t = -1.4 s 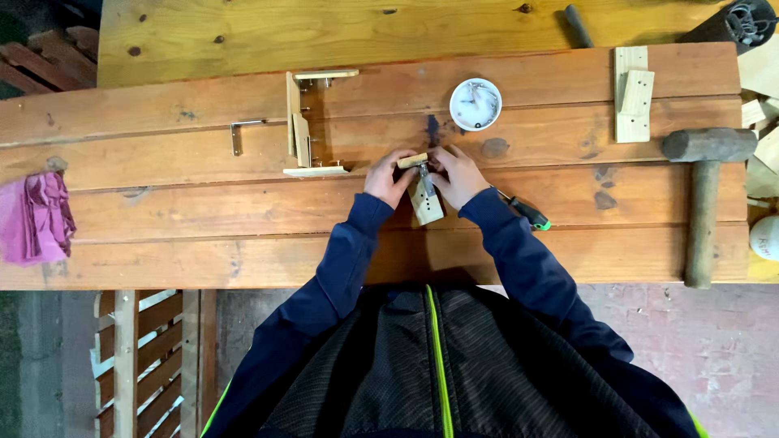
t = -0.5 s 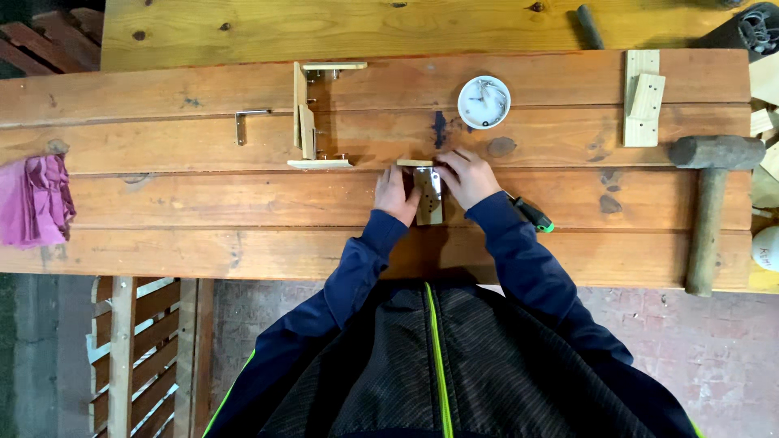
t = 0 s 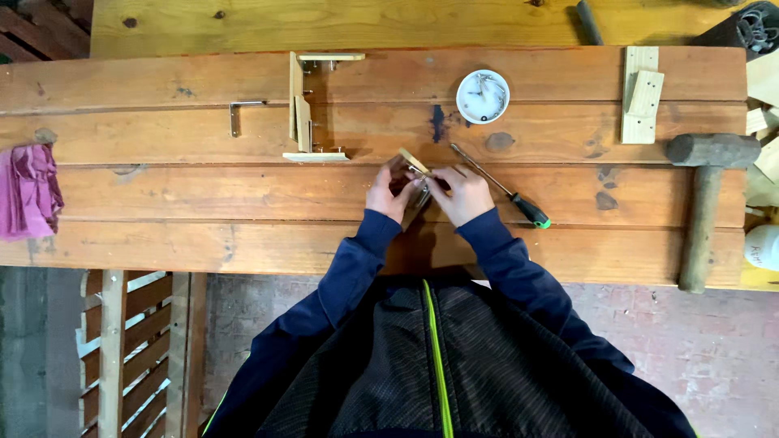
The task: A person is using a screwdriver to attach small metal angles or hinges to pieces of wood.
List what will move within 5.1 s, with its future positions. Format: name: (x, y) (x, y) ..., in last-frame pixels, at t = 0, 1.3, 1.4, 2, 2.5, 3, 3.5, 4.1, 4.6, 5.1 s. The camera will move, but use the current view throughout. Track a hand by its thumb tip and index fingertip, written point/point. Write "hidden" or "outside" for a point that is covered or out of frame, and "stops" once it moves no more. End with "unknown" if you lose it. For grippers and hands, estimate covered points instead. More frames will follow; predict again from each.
two wooden slats joined in an L by a metal bracket: (417, 180) (416, 180) (417, 180) (423, 175) (423, 178) (423, 184) (434, 170) (397, 71) (396, 72) (393, 66)
left hand: (419, 179)/(403, 155) (416, 181)/(415, 176) (416, 181)/(414, 177) (413, 200)/(412, 179) (419, 205)/(410, 188) (414, 209)/(402, 187) (411, 188)/(411, 166) (360, 86)/(370, 60) (338, 70)/(361, 49) (326, 58)/(361, 56)
right hand: (427, 178)/(432, 174) (423, 181)/(431, 175) (424, 178)/(434, 175) (434, 169)/(444, 165) (441, 181)/(447, 178) (439, 205)/(461, 201) (452, 190)/(463, 165) (417, 90)/(429, 84) (415, 100)/(435, 56) (404, 90)/(427, 68)

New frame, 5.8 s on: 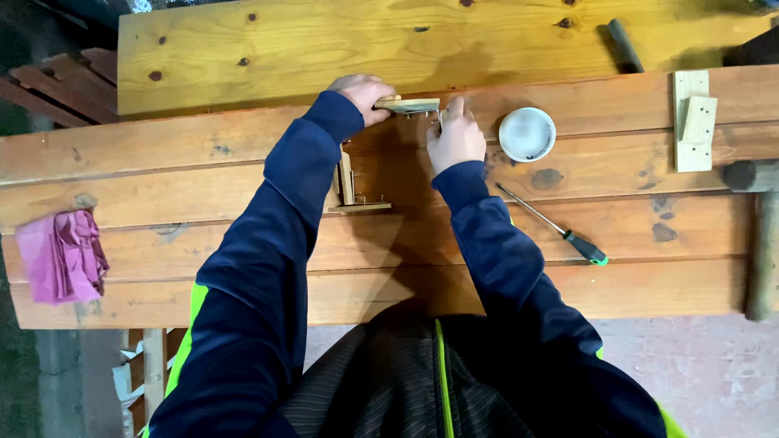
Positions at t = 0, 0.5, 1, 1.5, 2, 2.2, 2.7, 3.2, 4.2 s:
short drilled wooden block: (699, 120) (699, 120) (699, 120) (699, 120) (699, 120) (699, 120) (699, 120) (710, 129) (466, 247)
left hand: (387, 114)/(380, 107) (391, 115)/(388, 102) (389, 120)/(394, 95) (389, 112)/(389, 92) (375, 115)/(377, 85) (359, 103)/(360, 77) (460, 256)/(483, 252) (553, 303)/(564, 299) (449, 261)/(443, 231)
right hand: (439, 129)/(453, 112) (431, 120)/(451, 115) (429, 134)/(452, 121) (430, 133)/(446, 110) (424, 131)/(448, 113) (427, 133)/(464, 105) (648, 171)/(682, 157) (689, 143)/(713, 138) (475, 260)/(474, 237)

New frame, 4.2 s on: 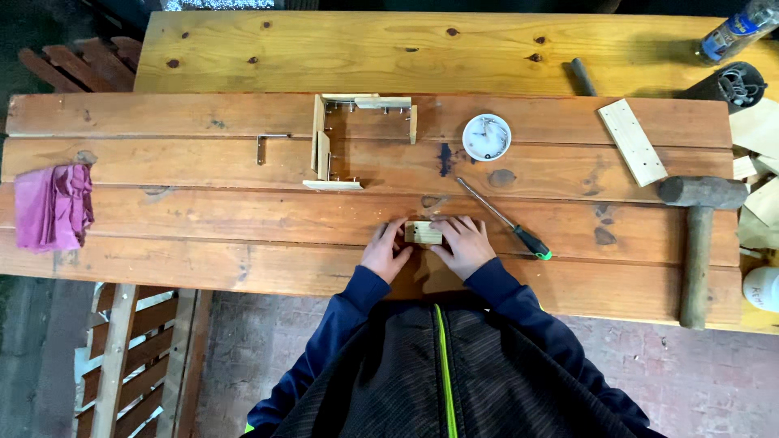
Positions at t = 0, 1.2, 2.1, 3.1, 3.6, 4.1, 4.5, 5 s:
short drilled wooden block: (424, 232) (422, 229) (422, 226) (429, 227) (429, 227) (429, 227) (437, 227) (430, 212)
metal angle bracket: (263, 140) (263, 140) (263, 140) (260, 141) (413, 244) (430, 236) (430, 235) (425, 219)
left hand: (409, 248)/(406, 219) (404, 231)/(395, 200) (421, 251)/(409, 203) (254, 152)/(250, 160) (392, 247)/(391, 244) (416, 235)/(412, 232) (429, 255)/(426, 208) (418, 224)/(418, 198)
right hand: (432, 248)/(433, 227) (499, 187)/(508, 174) (428, 238)/(434, 226) (382, 213)/(384, 212) (422, 249)/(421, 237) (446, 241)/(444, 233) (443, 240)/(445, 234) (437, 222)/(441, 217)

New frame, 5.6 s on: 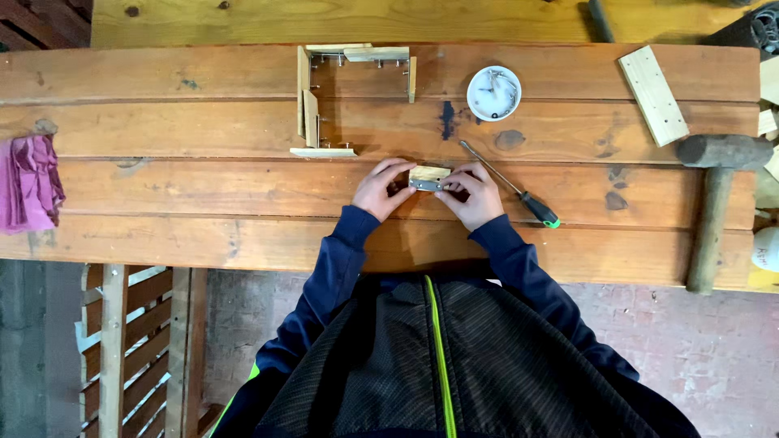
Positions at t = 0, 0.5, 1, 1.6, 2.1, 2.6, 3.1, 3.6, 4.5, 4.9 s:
small metal screw: hidden hidden hidden hidden hidden hidden hidden (500, 80) (439, 179) (437, 180)
left hand: (415, 188)/(416, 164) (414, 189)/(413, 174) (414, 186)/(413, 172) (414, 186)/(413, 168) (415, 186)/(413, 172) (437, 213)/(437, 190) (434, 201)/(431, 191) (430, 192)/(432, 185) (431, 198)/(429, 191) (431, 201)/(430, 191)
right hand: (439, 189)/(444, 182) (437, 192)/(442, 183) (437, 190)/(446, 180) (435, 188)/(446, 180) (434, 189)/(446, 182) (441, 187)/(446, 180) (503, 120)/(504, 110) (503, 145)/(513, 99) (447, 179)/(445, 177) (443, 182)/(442, 179)

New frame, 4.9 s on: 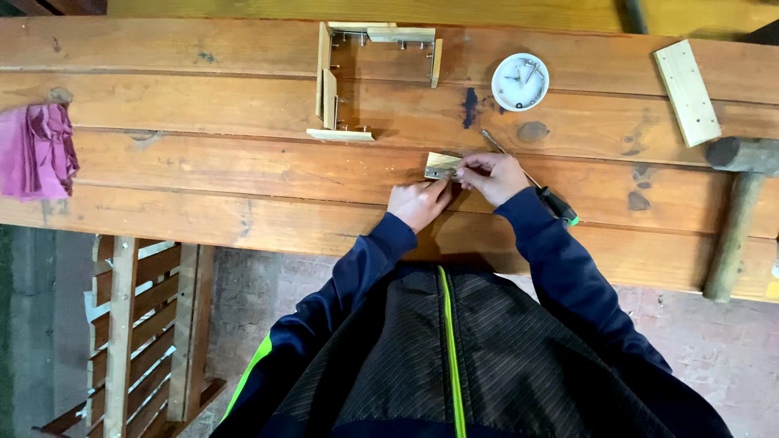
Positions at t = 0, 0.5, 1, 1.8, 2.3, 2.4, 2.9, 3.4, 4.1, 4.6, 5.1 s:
screwdriver with black and green handle: (539, 189) (539, 189) (538, 189) (492, 168) (495, 169) (495, 170) (493, 175) (477, 170) (466, 181) (465, 180) (476, 168)
left hand: (447, 192)/(447, 181) (451, 179)/(450, 167) (454, 179)/(449, 172) (458, 176)/(449, 178) (455, 176)/(453, 172) stops
right hand: (460, 172)/(459, 170) (457, 172)/(458, 169) (526, 213)/(548, 186) (496, 160)/(519, 148) (502, 156)/(525, 149) (500, 156)/(525, 147) (491, 162)/(524, 156) (503, 162)/(496, 155) (482, 176)/(484, 167) (473, 182)/(478, 162) (485, 179)/(494, 149)

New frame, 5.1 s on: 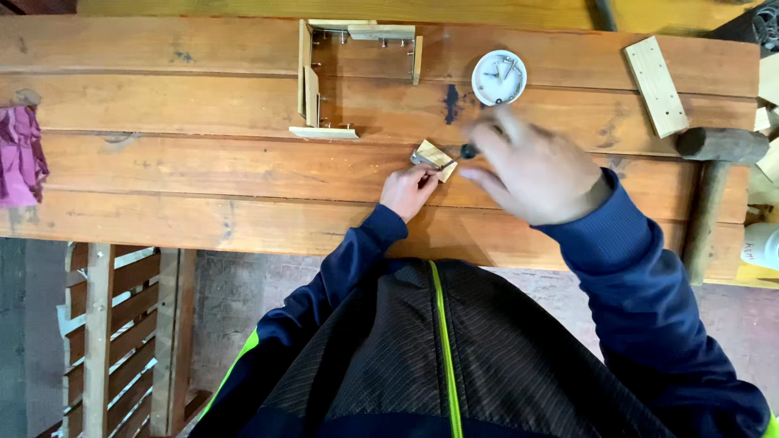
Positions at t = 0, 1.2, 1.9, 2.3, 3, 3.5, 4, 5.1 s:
screwdriver with black and green handle: (467, 152) (470, 156) (554, 179) (540, 138) (540, 138) (540, 138) (540, 138) (554, 147)
small metal screw: hidden hidden hidden hidden (502, 62) (430, 163) stops
left hand: (437, 174)/(431, 175) (436, 171)/(432, 178) (449, 186)/(442, 176) (445, 197)/(435, 174) (444, 199)/(414, 143) (441, 199)/(420, 147) (444, 205)/(414, 151) (425, 169)/(426, 162)
right hand: (472, 172)/(481, 142) (466, 172)/(480, 135) (539, 187)/(555, 183) (522, 69)/(521, 69) (521, 97)/(511, 67) (435, 167)/(431, 161) (426, 166)/(430, 158) (569, 180)/(584, 160)

